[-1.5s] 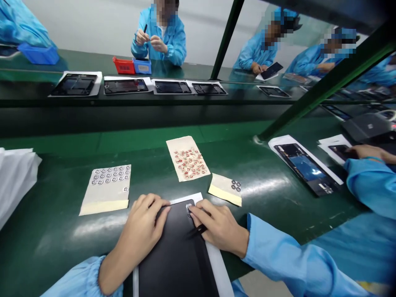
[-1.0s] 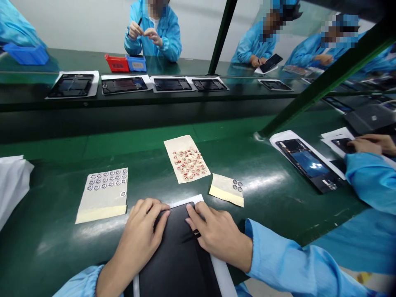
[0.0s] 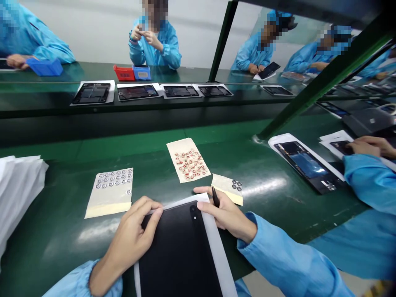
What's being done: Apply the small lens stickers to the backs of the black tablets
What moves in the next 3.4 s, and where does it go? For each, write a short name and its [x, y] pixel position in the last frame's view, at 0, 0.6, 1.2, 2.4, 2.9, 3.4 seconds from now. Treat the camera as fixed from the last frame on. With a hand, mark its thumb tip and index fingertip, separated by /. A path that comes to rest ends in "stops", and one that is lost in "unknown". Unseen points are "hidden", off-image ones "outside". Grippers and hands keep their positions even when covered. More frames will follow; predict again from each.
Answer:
black tablet on white sleeve: [306, 166] [306, 166] [306, 166] [306, 166] [306, 166] [323, 156]
black tweezers: [215, 196] [212, 201] [210, 199] [226, 202] [228, 172] hidden
larger sheet of lens stickers in rows: [111, 192] [111, 192] [111, 192] [111, 192] [114, 184] [121, 169]
small sheet of black lens stickers: [229, 188] [229, 188] [229, 188] [229, 179] [219, 152] [219, 152]
right hand: [197, 199]/[197, 197] [192, 207]/[194, 210] [193, 206]/[194, 209] [235, 196]/[226, 186] [226, 166]/[221, 159] [308, 176]/[307, 177]

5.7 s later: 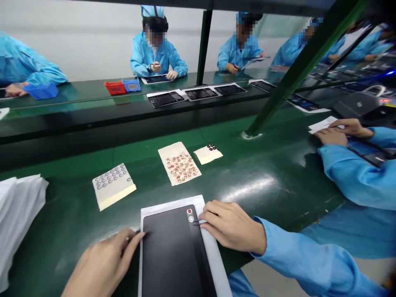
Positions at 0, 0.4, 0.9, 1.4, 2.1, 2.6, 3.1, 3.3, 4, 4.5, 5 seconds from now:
black tablet on white sleeve: [174, 256] [170, 262] [167, 259] [169, 250] [174, 238] [181, 241] [181, 241] [181, 241] [181, 241] [181, 241] [166, 255]
black tweezers: [199, 222] [195, 216] [194, 211] [195, 211] [201, 213] [213, 188] [215, 173] [217, 189] [237, 169] [237, 187] [194, 239]
small sheet of black lens stickers: [209, 153] [209, 153] [209, 153] [209, 153] [209, 153] [209, 153] [213, 156] [211, 167] [216, 184] [222, 185] [222, 185]
left hand: [146, 240]/[140, 246] [186, 224]/[188, 216] [183, 210]/[187, 212] [188, 213]/[191, 212] [186, 213]/[191, 211] [180, 187]/[180, 189] [185, 167]/[187, 172] [204, 171]/[207, 177] [222, 191]/[222, 178] [197, 198]/[196, 191] [159, 212]/[162, 208]
right hand: [204, 224]/[203, 220] [200, 217]/[200, 217] [197, 210]/[199, 210] [203, 216]/[198, 210] [202, 222]/[198, 212] [211, 182]/[209, 177] [222, 168]/[222, 169] [220, 182]/[219, 182] [228, 168]/[228, 174] [227, 184]/[225, 186] [201, 226]/[191, 222]

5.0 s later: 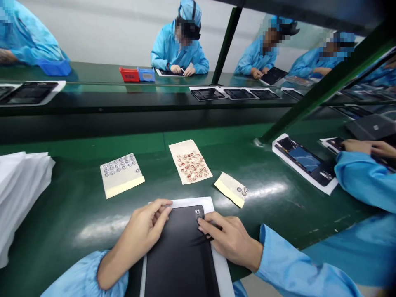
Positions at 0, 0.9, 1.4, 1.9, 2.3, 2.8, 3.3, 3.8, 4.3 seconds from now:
black tablet on white sleeve: [179, 254] [178, 256] [178, 256] [178, 256] [182, 251] [184, 244] [187, 243] [190, 247] [199, 242]
black tweezers: [203, 239] [149, 202] [160, 179] [208, 213] [205, 232] [199, 232] [213, 229] [222, 200] [214, 204]
larger sheet of lens stickers in rows: [122, 175] [122, 175] [131, 187] [127, 187] stops
left hand: [168, 207]/[170, 203] [136, 194]/[144, 199] [144, 201]/[150, 195] [165, 207]/[164, 217] [173, 211]/[172, 216] [174, 212]/[172, 214] [174, 210]/[172, 210] [175, 203]/[175, 206] [175, 205]/[175, 207]
right hand: [210, 227]/[200, 222] [153, 197]/[152, 195] [152, 183]/[156, 191] [203, 212]/[209, 216] [207, 222]/[200, 213] [206, 222]/[198, 210] [202, 221]/[197, 210] [213, 196]/[207, 185] [198, 208]/[212, 217]

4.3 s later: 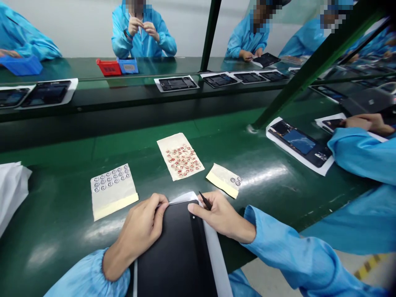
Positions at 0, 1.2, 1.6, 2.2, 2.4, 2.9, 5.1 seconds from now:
black tablet on white sleeve: [299, 144] [299, 144] [299, 144] [299, 144] [299, 144] [299, 144] [270, 192]
black tweezers: [205, 200] [228, 200] [222, 157] [174, 226] [172, 212] [170, 210] hidden
larger sheet of lens stickers in rows: [113, 191] [113, 191] [113, 190] [151, 200] [152, 200] [156, 200] [114, 166]
small sheet of black lens stickers: [225, 180] [228, 176] [213, 144] stops
right hand: [187, 206]/[203, 213] [239, 194]/[231, 184] [226, 157]/[219, 153] [172, 219]/[169, 215] [172, 211]/[171, 212] [172, 210]/[169, 210] unknown

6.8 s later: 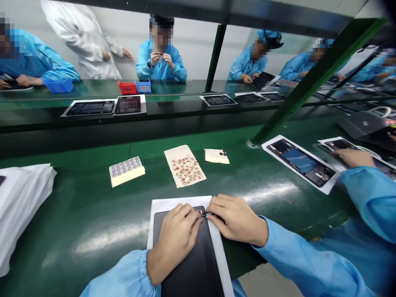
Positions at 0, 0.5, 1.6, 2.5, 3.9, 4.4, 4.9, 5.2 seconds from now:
black tablet on white sleeve: [189, 257] [188, 253] [189, 254] [186, 255] [188, 251] [188, 251] [181, 253] [174, 254]
black tweezers: [206, 214] [205, 213] [206, 213] [211, 208] [242, 177] [250, 197] [205, 246] [198, 234]
small sheet of black lens stickers: [217, 156] [217, 156] [217, 156] [217, 156] [224, 180] [231, 191] stops
left hand: [198, 218]/[198, 221] [196, 211]/[199, 212] [197, 212]/[201, 211] [196, 207]/[196, 209] [232, 183]/[228, 177] [207, 196]/[204, 194] [158, 203]/[160, 203] [135, 191]/[137, 181]
right hand: [209, 214]/[210, 215] [211, 214]/[210, 212] [212, 219]/[211, 213] [213, 207]/[213, 201] [237, 172]/[236, 177] [236, 192]/[233, 193] [206, 231]/[199, 221] [196, 222]/[201, 229]

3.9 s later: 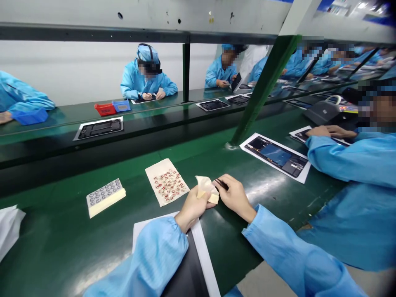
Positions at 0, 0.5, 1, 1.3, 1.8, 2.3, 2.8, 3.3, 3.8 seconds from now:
black tablet on white sleeve: [183, 271] [183, 271] [168, 280] [155, 285] [155, 285] [155, 285] [155, 285] [166, 277] [169, 270]
black tweezers: [222, 184] [228, 205] [190, 267] [182, 255] [135, 231] [119, 220] [165, 211] [195, 229] [191, 254]
larger sheet of lens stickers in rows: [106, 197] [106, 197] [106, 197] [107, 201] [117, 211] [117, 223] [111, 214] stops
small sheet of black lens stickers: [207, 189] [214, 199] stops
left hand: [213, 191]/[210, 186] [187, 212]/[186, 209] [139, 229]/[142, 227] [116, 219]/[118, 208] [93, 223]/[98, 232] [111, 225]/[117, 220] [97, 223]/[86, 212] [155, 241]/[158, 229] [155, 242]/[158, 232]
right hand: [216, 180]/[217, 185] [215, 202]/[213, 203] [191, 249]/[182, 240] [178, 242]/[185, 249] [139, 217]/[143, 216] [119, 221]/[112, 220] [156, 216]/[160, 219] [187, 226]/[187, 229] [196, 239]/[184, 231]

